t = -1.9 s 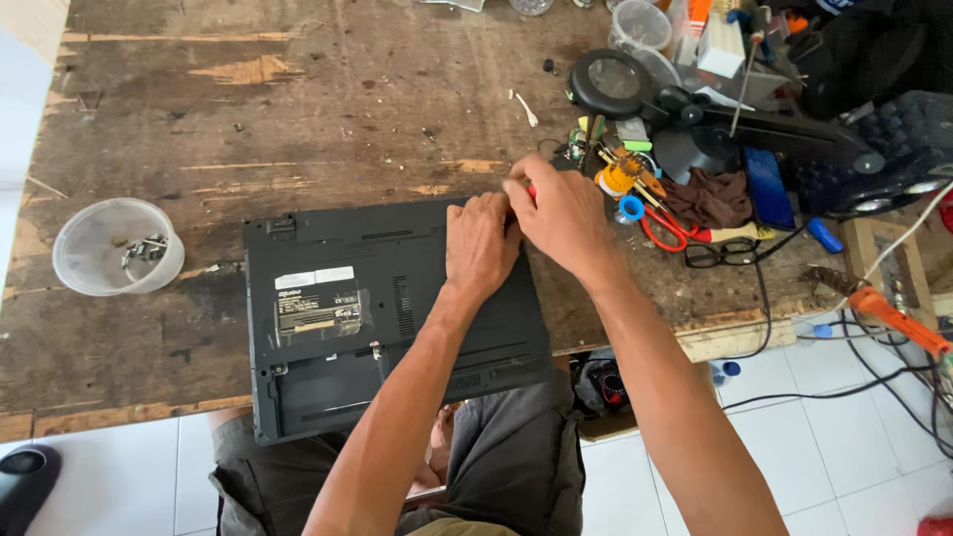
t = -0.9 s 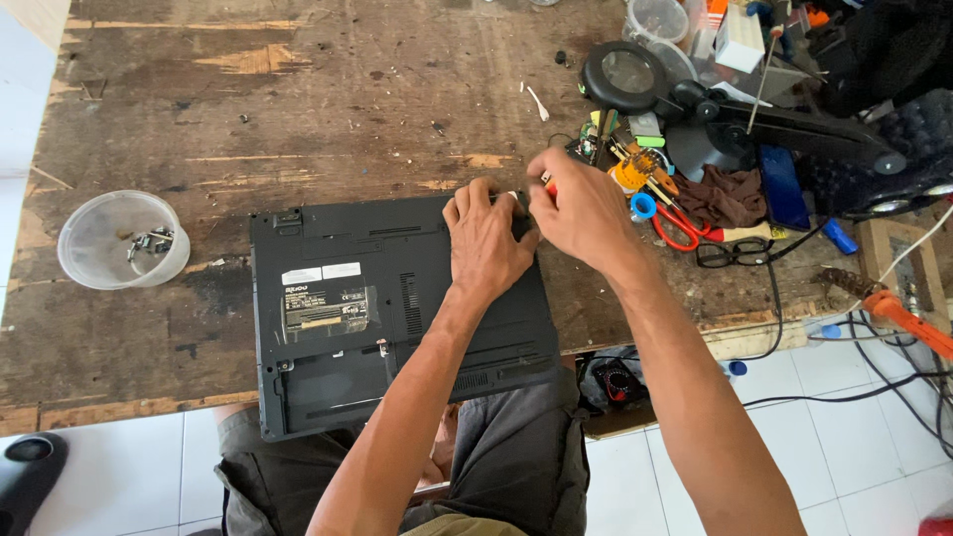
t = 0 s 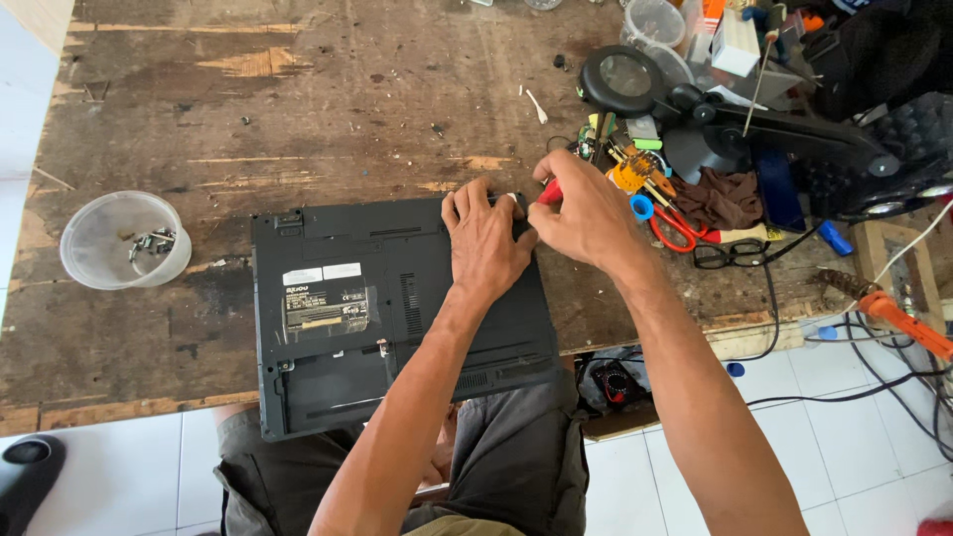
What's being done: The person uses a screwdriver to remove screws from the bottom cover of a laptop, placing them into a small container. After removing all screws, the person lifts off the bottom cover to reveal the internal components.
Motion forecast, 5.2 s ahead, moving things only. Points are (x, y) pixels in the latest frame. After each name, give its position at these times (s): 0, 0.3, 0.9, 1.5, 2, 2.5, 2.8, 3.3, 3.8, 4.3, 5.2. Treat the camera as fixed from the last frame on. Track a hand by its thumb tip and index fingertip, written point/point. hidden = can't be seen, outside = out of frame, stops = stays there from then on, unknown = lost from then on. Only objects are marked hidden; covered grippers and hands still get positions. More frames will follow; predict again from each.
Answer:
black laptop: (399, 313) (399, 313) (399, 313) (399, 313) (399, 313) (399, 313) (399, 313) (399, 313) (399, 313) (399, 313) (391, 276)
red and yellow screwdriver: (548, 194) (551, 193) (552, 199) (555, 196) (572, 197) (570, 235) (574, 253) (572, 258) (578, 258) (574, 265) (547, 285)
left hand: (533, 230)/(511, 225) (533, 230)/(512, 226) (535, 231)/(512, 228) (534, 230)/(513, 226) (528, 229)/(518, 222) (521, 252)/(508, 253) (201, 237)/(208, 214) (121, 247)/(119, 223) (406, 341)/(393, 295) (447, 383)/(423, 326) (315, 275)/(251, 234)
right hand: (537, 211)/(539, 180) (538, 208)/(539, 180) (537, 185)/(539, 196) (547, 208)/(547, 182) (563, 203)/(564, 177) (583, 227)/(577, 217) (590, 247)/(591, 241) (588, 255)/(589, 252) (581, 260)/(594, 264) (567, 274)/(574, 246) (538, 288)/(544, 267)

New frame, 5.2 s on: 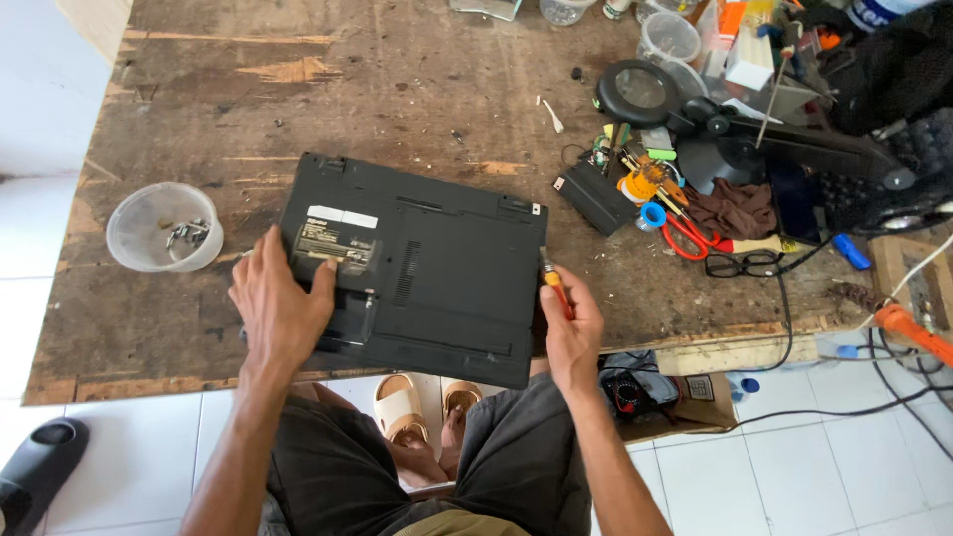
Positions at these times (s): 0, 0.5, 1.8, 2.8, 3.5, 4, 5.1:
red and yellow screwdriver: (555, 286) (589, 285) (561, 240) (572, 245) (568, 325) (556, 321) (550, 316)
left hand: (334, 270)/(277, 229) (523, 293)/(503, 247) (522, 293)/(503, 249) (516, 293)/(500, 256) (511, 311)/(497, 271) stops
right hand: (546, 289)/(553, 269) (574, 291)/(577, 277) (548, 249)/(552, 235) (554, 245)/(553, 238) (542, 319)/(551, 310) (527, 309)/(546, 308) (539, 323)/(534, 301)

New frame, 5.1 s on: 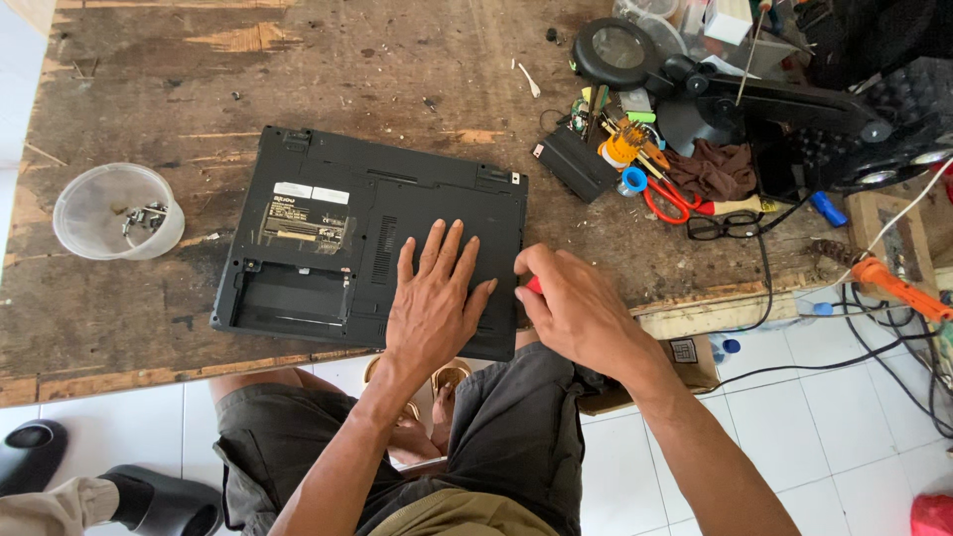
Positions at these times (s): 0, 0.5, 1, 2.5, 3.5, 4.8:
black laptop: (375, 243) (375, 243) (375, 243) (380, 241) (376, 236) (366, 203)
red and yellow screwdriver: (533, 284) (530, 285) (537, 287) (557, 236) (557, 236) (507, 277)
left hand: (495, 283)/(477, 243) (494, 282)/(477, 243) (492, 283)/(478, 243) (353, 313)/(340, 275) (373, 300)/(357, 282) (453, 286)/(443, 269)
right hand: (521, 292)/(516, 270) (519, 297)/(517, 269) (529, 303)/(525, 276) (516, 298)/(529, 265) (491, 293)/(522, 249) (499, 274)/(507, 266)

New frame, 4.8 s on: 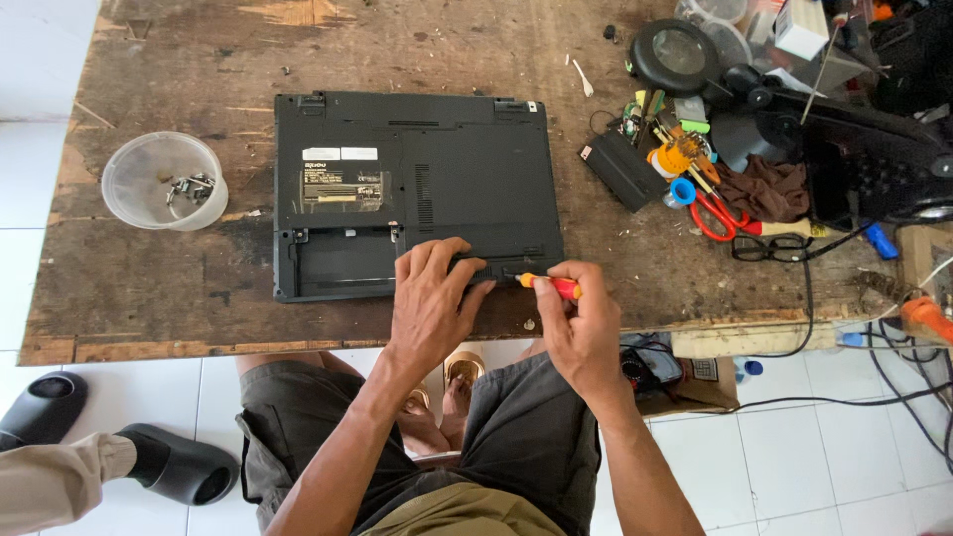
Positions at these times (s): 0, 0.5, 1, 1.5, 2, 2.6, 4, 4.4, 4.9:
red and yellow screwdriver: (549, 284) (529, 277) (529, 269) (517, 267) (517, 262) (524, 264) (616, 251) (605, 256) (586, 254)
left hand: (491, 287)/(482, 268) (482, 285)/(480, 271) (482, 284)/(481, 270) (483, 281)/(481, 270) (483, 284)/(480, 270) (482, 282)/(481, 272) (175, 178)/(175, 178) (199, 186)/(190, 179) (420, 291)/(405, 244)
right hand: (543, 281)/(551, 273) (518, 274)/(527, 268) (503, 259)/(499, 259) (505, 279)/(507, 257) (499, 273)/(498, 243) (514, 267)/(509, 247) (618, 245)/(620, 243) (606, 250)/(605, 249) (578, 256)/(584, 249)

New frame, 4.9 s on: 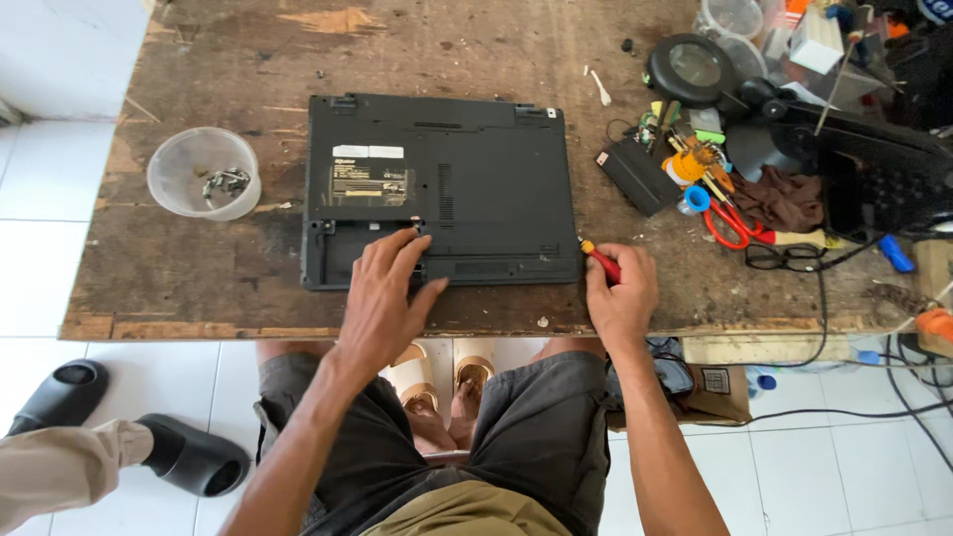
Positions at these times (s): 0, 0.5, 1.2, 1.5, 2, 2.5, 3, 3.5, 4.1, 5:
orange screwdriver bit holder: (686, 165) (686, 165) (686, 165) (686, 165) (686, 165) (693, 160) (613, 115) (603, 116) stops
small flat black drive caddy with metal tab: (639, 176) (639, 176) (639, 176) (639, 176) (639, 176) (639, 176) (639, 176) (626, 152) (693, 199) (704, 216)
left hand: (439, 286)/(426, 240) (450, 284)/(421, 240) (447, 272)/(427, 239) (478, 254)/(451, 208) (484, 242)/(461, 192) (487, 242)/(464, 189) stops
right hand: (592, 260)/(598, 252) (584, 259)/(586, 244) (558, 269)/(561, 250) (560, 274)/(563, 247) (658, 227)/(666, 208) (681, 169)/(741, 120) (600, 118)/(647, 74) (590, 164)/(643, 113) (681, 234)/(677, 209) (645, 167)/(654, 171)

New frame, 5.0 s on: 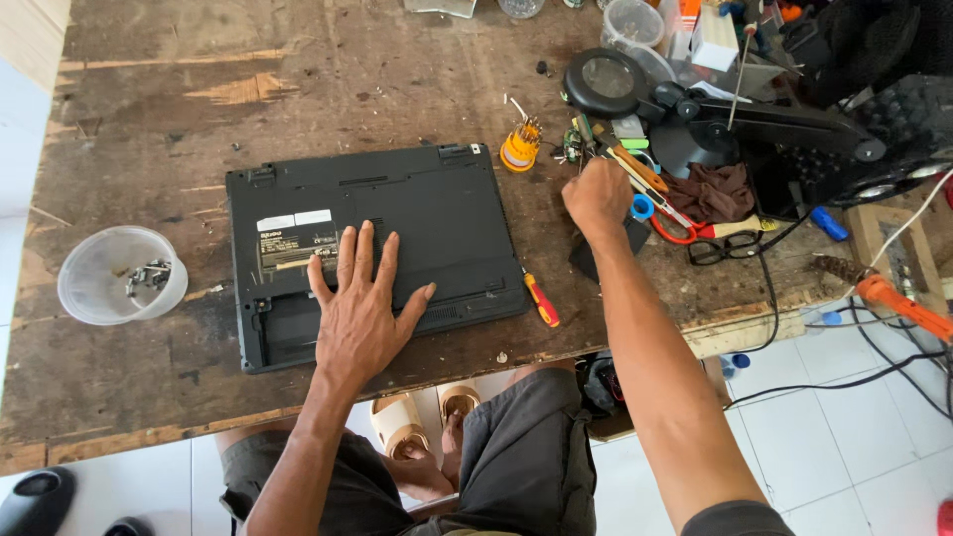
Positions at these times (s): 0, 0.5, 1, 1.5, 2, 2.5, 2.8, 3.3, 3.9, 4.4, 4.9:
black laptop bottom cover panel: (436, 237) (436, 237) (436, 237) (436, 237) (437, 234) (433, 212) (409, 213) (345, 240) (459, 276) (375, 220) (45, 117)
left hand: (428, 286)/(395, 236) (428, 285)/(395, 236) (427, 286)/(395, 236) (445, 299)/(391, 234) (449, 304)/(365, 220) (394, 276)/(385, 252) (329, 255)/(339, 255) (315, 276)/(330, 269) (421, 341)/(368, 291) (391, 319)/(396, 317) (46, 131)/(57, 140)
right hand: (577, 179)/(587, 181) (583, 183)/(592, 183) (582, 179)/(593, 171) (479, 178)/(466, 170) (477, 139)/(468, 146) (492, 137)/(490, 107) (518, 152)/(517, 98) (488, 355)/(480, 293) (480, 323)/(466, 331) (389, 377)/(394, 294) (484, 323)/(482, 304)

